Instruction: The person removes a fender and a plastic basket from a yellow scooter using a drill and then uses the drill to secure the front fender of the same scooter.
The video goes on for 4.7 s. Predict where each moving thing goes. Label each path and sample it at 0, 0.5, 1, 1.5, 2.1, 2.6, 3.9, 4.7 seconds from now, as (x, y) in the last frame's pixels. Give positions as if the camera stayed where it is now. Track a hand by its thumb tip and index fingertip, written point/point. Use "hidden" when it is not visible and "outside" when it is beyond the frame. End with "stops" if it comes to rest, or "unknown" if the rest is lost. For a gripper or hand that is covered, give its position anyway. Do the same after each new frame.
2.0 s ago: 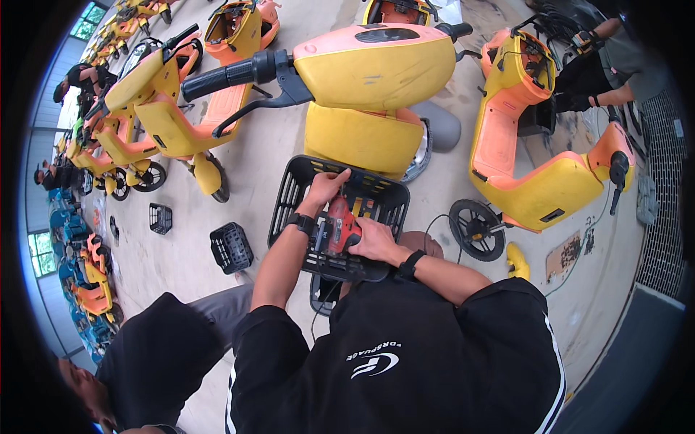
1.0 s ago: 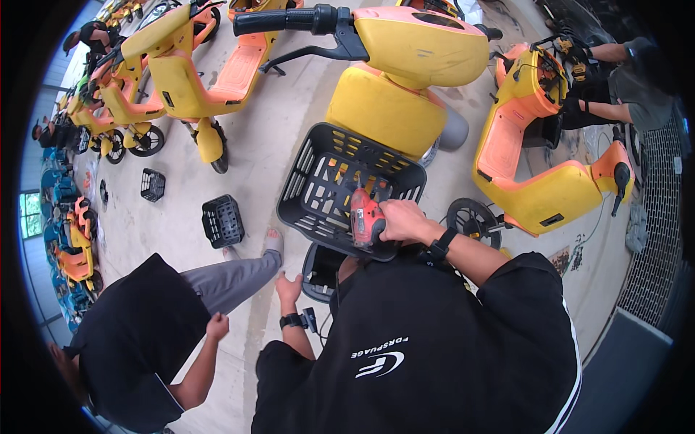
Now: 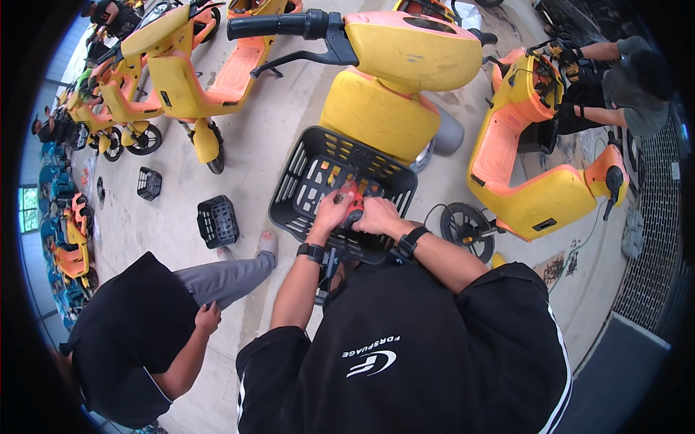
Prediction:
red cordless drill: (352, 205) (348, 206) (345, 205) (346, 218) (349, 204) stops

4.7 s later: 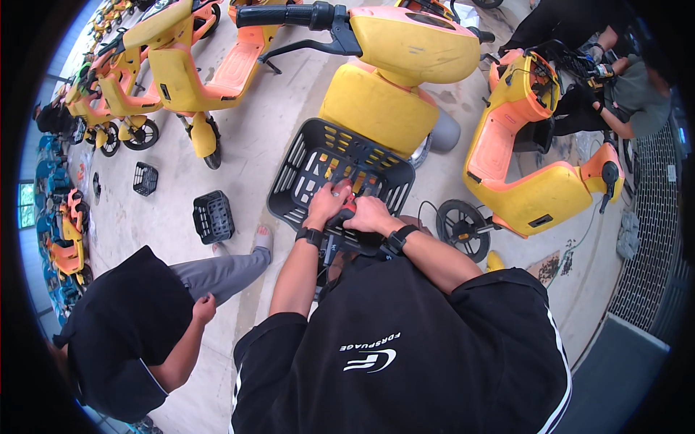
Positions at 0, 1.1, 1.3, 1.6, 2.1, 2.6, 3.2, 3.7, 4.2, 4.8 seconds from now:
red cordless drill: (345, 202) (344, 196) (343, 196) (342, 198) (342, 200) (341, 207) (356, 210) (339, 289) (343, 305) (387, 281)
black plastic basket: (341, 184) (341, 184) (341, 184) (341, 184) (341, 200) (344, 194) (355, 206) (320, 286) (332, 315) (320, 296)
left hand: (352, 188)/(336, 189) (350, 182)/(332, 186) (349, 183)/(331, 187) (348, 184)/(331, 186) (343, 188)/(330, 189) (321, 230)/(318, 234) (350, 244)/(343, 234) (320, 316)/(311, 305) (325, 333)/(318, 325) (312, 318)/(301, 314)
right hand: (350, 224)/(362, 213) (346, 220)/(357, 207) (347, 221)/(357, 207) (346, 221)/(357, 209) (347, 223)/(356, 209) (354, 224)/(361, 202) (369, 231)/(373, 213) (353, 303)/(356, 289) (350, 313)/(352, 313) (391, 303)/(385, 295)

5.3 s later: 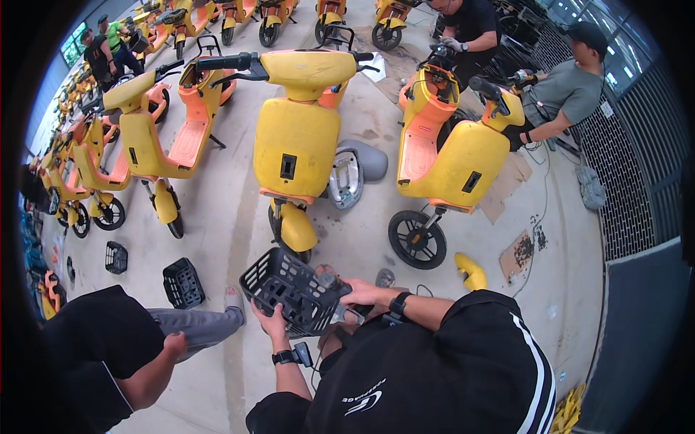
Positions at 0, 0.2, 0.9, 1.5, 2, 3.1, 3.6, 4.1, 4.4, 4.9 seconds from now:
red cordless drill: (330, 284) (307, 281) (275, 284) (288, 304) (287, 312) (285, 299) (315, 250) (347, 296) (320, 287) (313, 282)
black plastic basket: (291, 291) (291, 286) (313, 284) (327, 288) (329, 293) (319, 292) (310, 301) (307, 275) (315, 265) (311, 262)
left hand: (279, 307)/(253, 302) (277, 292)/(264, 285) (293, 299)/(291, 286) (312, 321)/(302, 298) (312, 327)/(304, 304) (308, 304)/(306, 294) (305, 300)/(281, 285) (305, 294)/(281, 282) (310, 300)/(284, 286) (312, 302)/(284, 287)
right hand: (343, 303)/(334, 292) (320, 305)/(309, 283) (318, 293)/(317, 285) (325, 289)/(323, 284) (328, 293)/(329, 291) (318, 316)/(311, 281) (339, 294)/(320, 255) (364, 317)/(358, 297) (335, 311)/(333, 288) (325, 304)/(327, 282)

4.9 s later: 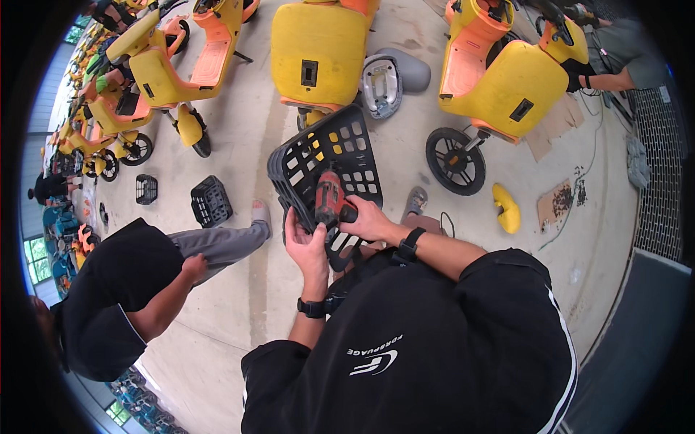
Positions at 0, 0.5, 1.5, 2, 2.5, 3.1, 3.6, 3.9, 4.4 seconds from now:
red cordless drill: (330, 201) (328, 201) (328, 204) (330, 207) (325, 210) (324, 210) (328, 214) (329, 205) (382, 200)
black plastic basket: (326, 179) (325, 180) (321, 181) (317, 182) (319, 184) (315, 186) (296, 202) (295, 207) (286, 225)
left hand: (323, 224)/(296, 206) (321, 225)/(294, 209) (323, 226)/(294, 210) (315, 229)/(287, 213) (319, 231)/(290, 215) (320, 229)/(292, 215) (297, 244)/(270, 233) (294, 251)/(270, 237) (310, 253)/(285, 245)
right hand: (341, 226)/(347, 201) (340, 227)/(346, 200) (341, 229)/(342, 206) (343, 231)/(343, 210) (338, 235)/(341, 211) (336, 235)/(341, 212) (341, 234)/(336, 226) (340, 224)/(335, 227) (390, 213)/(386, 214)

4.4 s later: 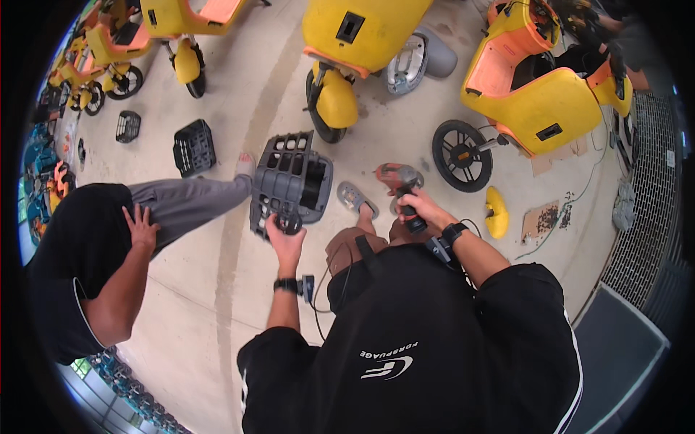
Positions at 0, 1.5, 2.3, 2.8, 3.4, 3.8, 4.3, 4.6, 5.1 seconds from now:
red cordless drill: (400, 182) (448, 329) (439, 252) (365, 228) (362, 220) (357, 223) (335, 234) (358, 216) (417, 191)
black plastic basket: (282, 184) (422, 203) (404, 203) stops
left hand: (306, 223)/(280, 208) (414, 212)/(405, 209) (328, 222)/(317, 230) (377, 227)/(378, 229) (373, 221)/(376, 222) (370, 225)/(371, 225) (352, 244)/(350, 241) (355, 244)/(350, 222) (360, 209)/(358, 202)
right hand: (406, 199)/(400, 198) (446, 330)/(443, 335) (432, 255)/(435, 261) (417, 213)/(415, 215) (418, 204)/(417, 208) (388, 186)/(389, 182) (346, 244)/(353, 232) (338, 235)/(338, 228) (408, 201)/(402, 196)

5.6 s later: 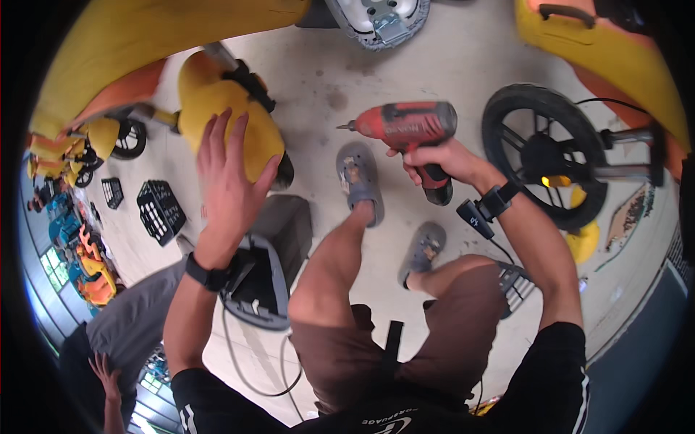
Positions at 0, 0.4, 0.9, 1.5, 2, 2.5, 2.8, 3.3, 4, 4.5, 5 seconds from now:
red cordless drill: (408, 130) (334, 93) (295, 108) (287, 129) (288, 134) (289, 129) (292, 128) (314, 108) (293, 108) (297, 97) (295, 94)
left hand: (271, 163)/(246, 119) (261, 179)/(232, 136) (223, 196)/(154, 155) (213, 173)/(157, 145) unknown
right hand: (409, 160)/(394, 155) (346, 116)/(329, 119) (305, 139)/(287, 128) (296, 154)/(285, 139) (295, 158)/(289, 145) (289, 154)/(277, 150) (292, 154)/(281, 151) (316, 135)/(298, 125) (292, 134)/(281, 125) (295, 124)/(281, 117) (293, 117)/(278, 112)

